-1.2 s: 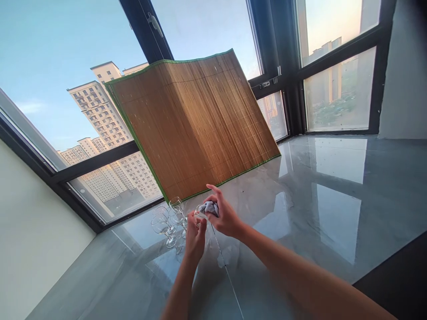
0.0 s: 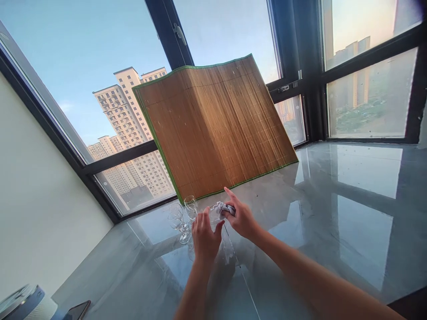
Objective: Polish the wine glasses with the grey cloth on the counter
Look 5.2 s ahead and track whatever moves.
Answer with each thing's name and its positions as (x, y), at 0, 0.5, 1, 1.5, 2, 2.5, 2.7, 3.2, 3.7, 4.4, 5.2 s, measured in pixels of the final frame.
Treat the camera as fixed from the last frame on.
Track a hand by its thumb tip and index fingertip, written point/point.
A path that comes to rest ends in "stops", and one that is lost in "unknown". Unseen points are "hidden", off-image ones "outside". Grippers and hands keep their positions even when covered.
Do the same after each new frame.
grey cloth: (225, 210) (222, 216) (222, 221) (223, 221) (220, 221) (217, 231) (217, 231) (218, 227) (218, 219) (218, 223) (216, 236)
clear wine glass: (213, 214) (212, 219) (214, 222) (216, 224) (215, 224) (211, 234) (210, 233) (212, 230) (214, 225) (200, 221) (204, 219)
left hand: (221, 219)/(210, 209) (219, 223)/(210, 211) (222, 227)/(216, 214) (225, 227)/(217, 214) (222, 227)/(217, 215) (219, 240)/(209, 218) (220, 242)/(209, 219) (222, 233)/(211, 215) (220, 224)/(216, 215) (187, 220)/(195, 213) (196, 217)/(207, 212)
right hand: (224, 212)/(224, 188) (226, 217)/(225, 192) (224, 217)/(223, 195) (222, 226)/(220, 200) (222, 210)/(217, 195) (222, 230)/(211, 201) (223, 230)/(212, 201) (224, 224)/(208, 206) (221, 211)/(218, 196) (217, 219)/(218, 200) (218, 243)/(214, 204)

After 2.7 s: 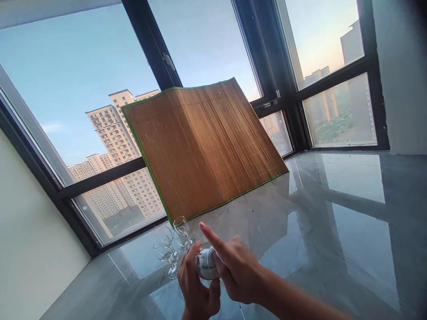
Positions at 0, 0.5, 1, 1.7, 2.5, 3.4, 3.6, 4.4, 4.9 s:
grey cloth: (208, 263) (210, 259) (211, 246) (212, 249) (208, 269) (225, 234) (231, 229) (239, 221) (243, 228)
clear wine glass: (203, 264) (205, 259) (206, 252) (190, 248) (196, 245) (216, 230) (224, 225) (235, 215) (238, 216)
left hand: (213, 277)/(199, 246) (216, 264)/(202, 241) (213, 251)/(209, 239) (175, 249)/(184, 239) (185, 243)/(199, 236) (187, 247)/(193, 243) (184, 251)/(188, 248) (184, 254)/(181, 256) (187, 253)/(181, 254)
right hand: (215, 261)/(201, 225) (216, 254)/(197, 231) (213, 235)/(209, 216) (211, 243)/(211, 220) (211, 278)/(204, 228) (225, 240)/(223, 216) (230, 232)/(231, 213) (243, 225)/(245, 207) (250, 225)/(244, 210)

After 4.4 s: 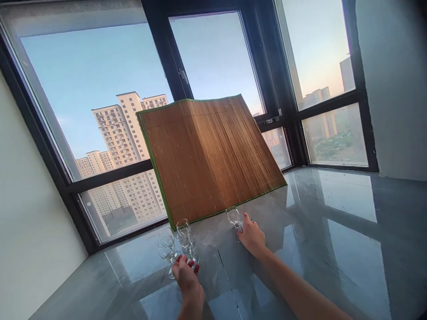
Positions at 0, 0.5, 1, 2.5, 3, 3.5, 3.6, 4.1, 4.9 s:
grey cloth: (239, 228) (242, 235) (248, 204) (212, 259) (208, 264) (227, 251) (227, 249) (220, 252) (225, 227)
clear wine glass: (189, 250) (189, 250) (189, 250) (183, 253) (185, 253) (183, 254) (186, 251) (196, 244) (217, 253)
left hand: (186, 254)/(183, 256) (190, 253)/(183, 255) (192, 250)/(184, 248) (193, 250)/(183, 250) (195, 251)/(185, 248) (193, 252)/(184, 249) (194, 251)/(184, 249) (200, 252)/(192, 244) (220, 259)/(215, 241)
right hand: (242, 231)/(245, 214) (249, 232)/(244, 217) (248, 207)/(252, 193) (217, 261)/(203, 229) (216, 268)/(202, 236) (230, 254)/(227, 228) (229, 251)/(229, 226) (232, 249)/(224, 225) (225, 232)/(224, 216)

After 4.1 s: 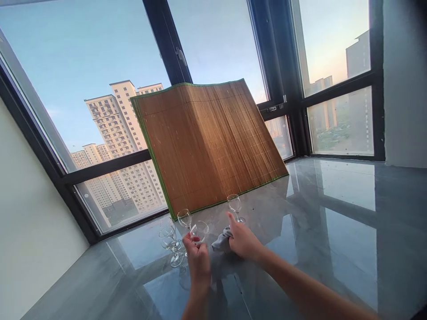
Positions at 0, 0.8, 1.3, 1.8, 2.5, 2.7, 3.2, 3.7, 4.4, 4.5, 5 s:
grey cloth: (222, 240) (228, 216) (223, 221) (224, 220) (226, 222) (223, 224) (222, 229) (221, 227) (218, 238) (217, 238) (221, 232)
clear wine glass: (197, 233) (220, 241) (224, 241) (223, 239) (213, 233) (211, 232) (211, 234) (212, 234) (212, 242) (211, 242) (214, 237)
left hand: (202, 241)/(193, 233) (222, 248)/(217, 229) (227, 246)/(220, 230) (228, 245)/(218, 229) (219, 237)/(207, 224) (219, 237)/(206, 224) (217, 238)/(205, 226) (218, 237)/(205, 226) (218, 241)/(209, 229) (217, 241)/(209, 228) (224, 239)/(212, 226)
right hand: (234, 238)/(226, 214) (228, 220)/(227, 205) (227, 225)/(223, 203) (226, 219)/(223, 201) (226, 221)/(226, 205) (225, 223)/(225, 207) (228, 233)/(217, 216) (227, 227)/(220, 210) (226, 245)/(213, 219) (228, 247)/(213, 218) (221, 241)/(212, 217)

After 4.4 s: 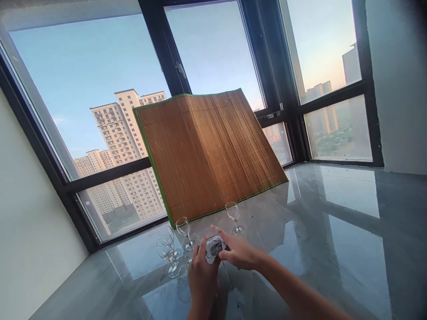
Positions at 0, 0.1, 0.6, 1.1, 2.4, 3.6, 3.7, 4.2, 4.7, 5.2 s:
grey cloth: (215, 248) (214, 248) (218, 242) (218, 238) (217, 245) (220, 243) (221, 242) (225, 228) (211, 253) (208, 285)
clear wine glass: (209, 252) (209, 251) (212, 247) (213, 245) (202, 240) (209, 243) (209, 243) (206, 245) (204, 244) (206, 247)
left hand: (216, 251)/(207, 238) (215, 251)/(206, 238) (221, 249)/(210, 236) (223, 245)/(213, 237) (200, 241)/(205, 234) (209, 240)/(212, 240) stops
right hand: (223, 256)/(210, 228) (224, 258)/(210, 227) (217, 251)/(209, 226) (219, 231)/(215, 215) (215, 240)/(215, 223) (217, 251)/(216, 227) (218, 250)/(217, 225) (222, 228)/(226, 213) (211, 258)/(203, 239) (210, 283)/(201, 267)

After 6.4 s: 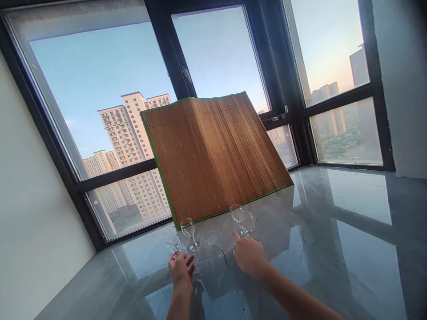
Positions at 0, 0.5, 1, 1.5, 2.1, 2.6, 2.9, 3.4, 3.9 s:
grey cloth: (235, 252) (210, 270) (216, 255) (228, 235) (222, 244) (221, 253) (220, 258) (218, 257) (221, 247)
clear wine glass: (175, 252) (187, 252) (199, 252) (212, 252) (206, 246) (208, 250) (207, 252) (208, 254) (188, 243)
right hand: (239, 249)/(231, 233) (216, 280)/(207, 246) (217, 256)/(214, 230) (230, 238)/(225, 223) (220, 242)/(221, 227) unknown

